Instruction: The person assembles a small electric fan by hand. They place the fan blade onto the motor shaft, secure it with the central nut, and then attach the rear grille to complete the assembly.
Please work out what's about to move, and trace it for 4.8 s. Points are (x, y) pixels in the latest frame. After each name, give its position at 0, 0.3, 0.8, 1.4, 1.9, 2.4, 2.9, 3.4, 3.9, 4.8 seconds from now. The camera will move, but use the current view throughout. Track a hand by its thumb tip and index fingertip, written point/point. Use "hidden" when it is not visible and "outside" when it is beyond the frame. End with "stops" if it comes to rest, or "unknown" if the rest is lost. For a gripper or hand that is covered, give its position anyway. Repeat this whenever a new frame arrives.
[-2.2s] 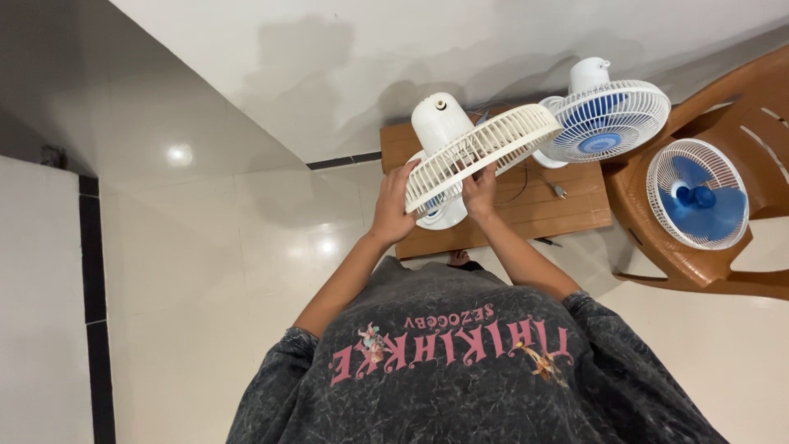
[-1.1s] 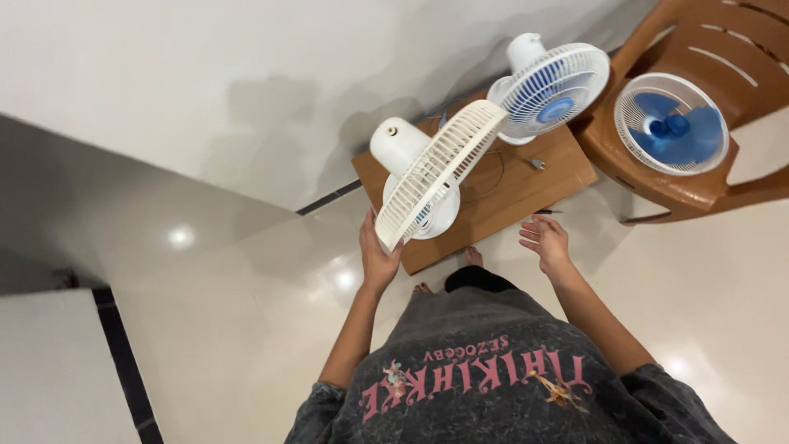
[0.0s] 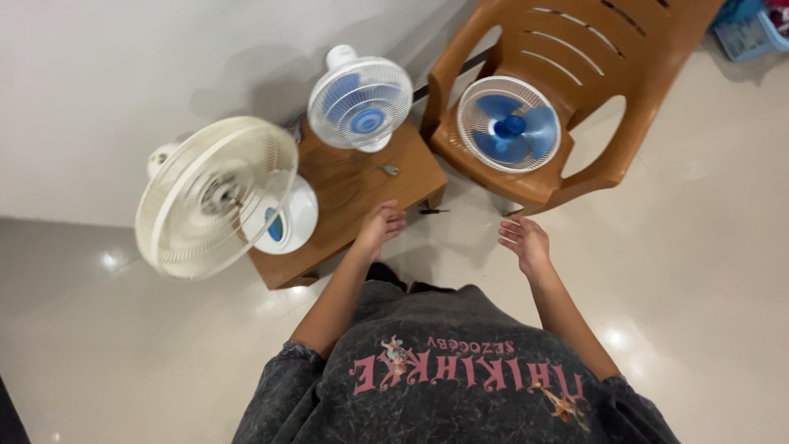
blue three-blade fan propeller: (512, 126) (512, 126) (512, 126) (546, 100) (581, 73) (465, 151) (430, 164) (409, 161) (377, 194) (323, 206)
small white blade nut: hidden hidden (479, 189) (479, 189) (479, 189) (479, 189) (482, 193) (499, 183) hidden hidden
left hand: (389, 210)/(396, 202) (441, 193)/(448, 189) (483, 168)/(489, 167) (478, 147)/(479, 147) (493, 128)/(488, 129) (472, 166)/(468, 169) (446, 175)/(432, 180) (430, 170)/(415, 175) (391, 195)/(367, 185) (314, 248)/(268, 234)
right hand: (524, 220)/(512, 219) (563, 229)/(539, 226) (555, 195)/(542, 199) (537, 142)/(533, 144) (590, 138)/(596, 117) (500, 197)/(487, 178) (471, 166)/(468, 146) (477, 150)/(473, 149) (410, 172)/(409, 173) (331, 181)/(329, 176)

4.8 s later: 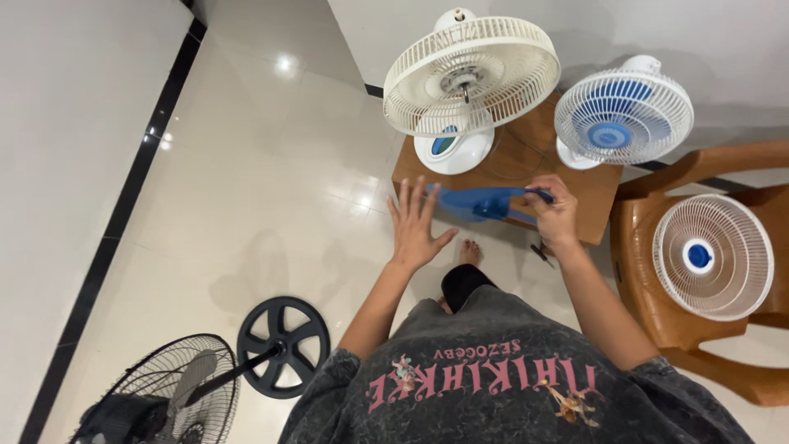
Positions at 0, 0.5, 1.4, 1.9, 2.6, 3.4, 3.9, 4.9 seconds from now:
cream-white table fan: (464, 84) (464, 84) (464, 84) (464, 84) (464, 84) (504, 132) (502, 129) (505, 126)
blue three-blade fan propeller: (491, 205) (505, 184) (500, 195) (504, 191) (511, 187) (532, 92) stops
left hand: (455, 234)/(435, 188) (478, 200)/(470, 180) (481, 223)/(488, 206) (479, 221)/(493, 204) (494, 210)/(493, 188) (472, 156)/(460, 113) (457, 149)/(453, 113) (456, 155)/(457, 114)
right hand: (524, 195)/(529, 191) (532, 171)/(534, 164) (523, 212)/(520, 206) (522, 205)/(516, 201) (512, 200)/(514, 189) (513, 159)/(504, 155) (501, 171)/(502, 159) (503, 161)/(511, 157)

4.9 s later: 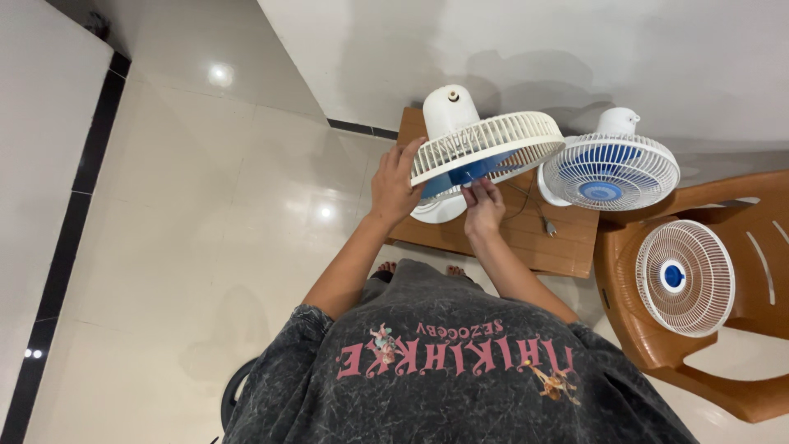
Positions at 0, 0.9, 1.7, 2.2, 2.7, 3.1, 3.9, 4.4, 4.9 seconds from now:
cream-white table fan: (471, 148) (481, 120) (496, 106) (497, 104) (501, 104) (500, 99) (506, 106) (508, 107) (513, 108)
small white blade nut: (471, 184) (478, 143) (491, 127) (490, 122) (494, 122) (496, 117) (489, 120) (502, 128) (502, 130)
left hand: (426, 176)/(422, 137) (422, 109)/(424, 83) (429, 113)/(459, 78) (435, 117)/(467, 75) (454, 115)/(465, 68) (455, 112)/(463, 63) (447, 102)/(454, 65) (453, 101)/(462, 64) (485, 111)/(465, 61)
right hand: (475, 183)/(482, 179) (486, 147)/(486, 143) (489, 131)/(499, 123) (499, 122)/(499, 124) (492, 127)/(501, 116) (492, 141)/(492, 124) (498, 116)/(490, 121) (501, 137)/(502, 129) (503, 147)/(498, 140)

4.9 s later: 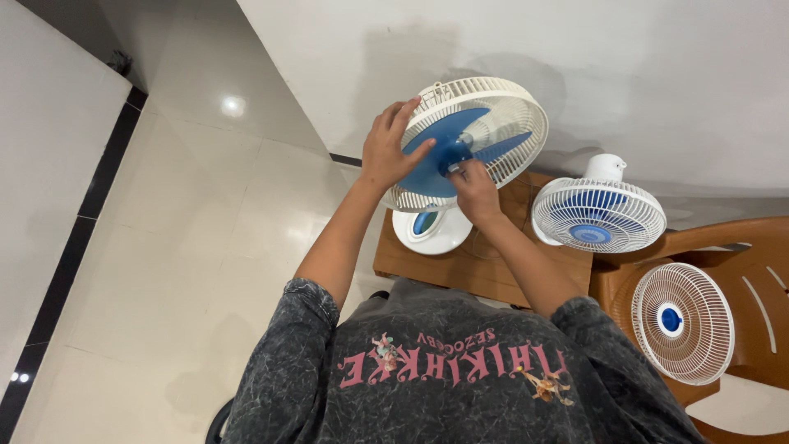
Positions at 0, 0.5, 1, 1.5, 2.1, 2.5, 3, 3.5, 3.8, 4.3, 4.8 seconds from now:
left hand: (434, 142)/(416, 97) (421, 122)/(412, 93) (422, 124)/(410, 95) (412, 143)/(403, 99) (405, 147)/(401, 98) (411, 146)/(397, 98) (420, 148)/(414, 132) (430, 149)/(419, 145) stops
right hand: (457, 182)/(452, 175) (459, 170)/(462, 166) (458, 171)/(463, 166) (458, 160)/(465, 163) (453, 163)/(461, 165) (452, 165)/(464, 160) (450, 170)/(461, 166) (460, 156)/(460, 160) (457, 159)/(461, 163) (454, 165)/(465, 160) (460, 155)/(463, 160)

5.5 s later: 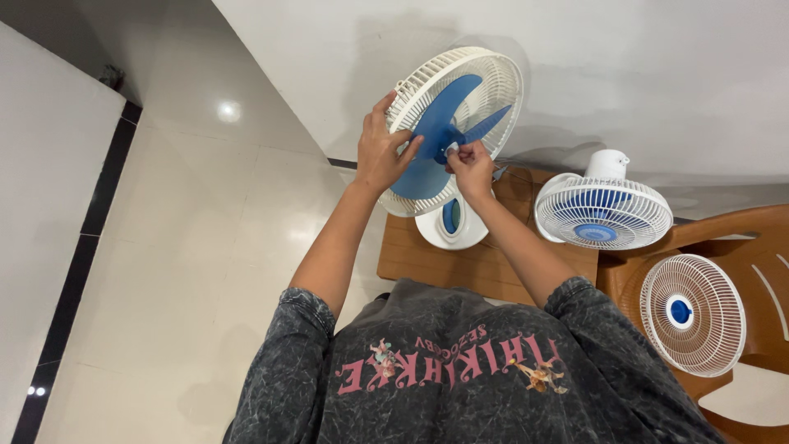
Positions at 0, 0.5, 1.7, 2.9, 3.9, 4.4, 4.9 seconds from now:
right hand: (450, 149)/(457, 150) (452, 155)/(462, 162) (449, 167)/(461, 160) (455, 155)/(458, 154) (459, 148)/(455, 157) stops

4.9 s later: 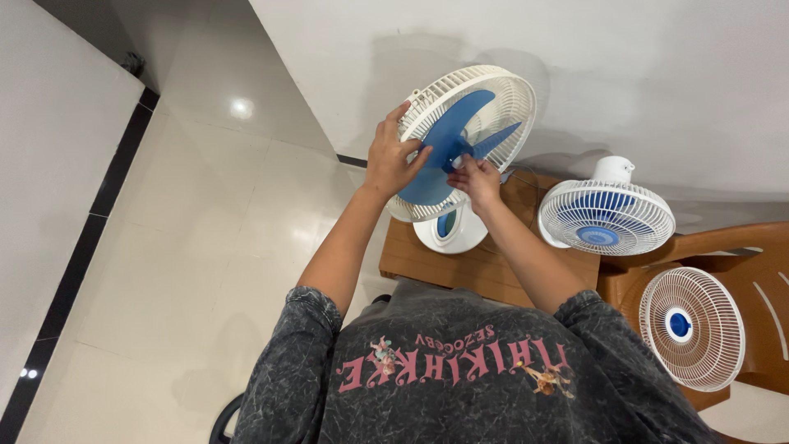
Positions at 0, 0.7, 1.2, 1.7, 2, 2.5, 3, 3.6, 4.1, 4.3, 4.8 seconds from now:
cream-white table fan: (456, 143) (455, 146) (455, 147) (455, 147) (455, 147) (453, 149) (454, 151) (428, 134) (403, 129) (393, 126) (407, 123)
blue three-blade fan propeller: (455, 153) (453, 156) (453, 157) (454, 157) (454, 157) (452, 159) (452, 161) (421, 141) (400, 138) (392, 138) (408, 129)
small white blade nut: (459, 162) (459, 164) (458, 164) (458, 165) (458, 165) (456, 167) (456, 168) (424, 133) stops
left hand: (427, 151)/(419, 150) (427, 152)/(418, 151) (426, 152)/(418, 152) (426, 154)/(418, 151) (426, 154)/(417, 152) (424, 156)/(415, 155) (424, 157)/(416, 155) (400, 152)/(393, 144) (381, 155)/(377, 141) (375, 160)/(371, 145) (439, 207)/(445, 191)
right hand: (464, 155)/(463, 164) (455, 166)/(465, 161) (457, 161)/(463, 164) (460, 161)/(463, 167) (458, 162)/(463, 169) (454, 165)/(460, 170) (456, 166)/(462, 171) (472, 212)/(467, 212) (464, 229)/(460, 231) (464, 232)/(461, 234) (496, 256)/(492, 254)

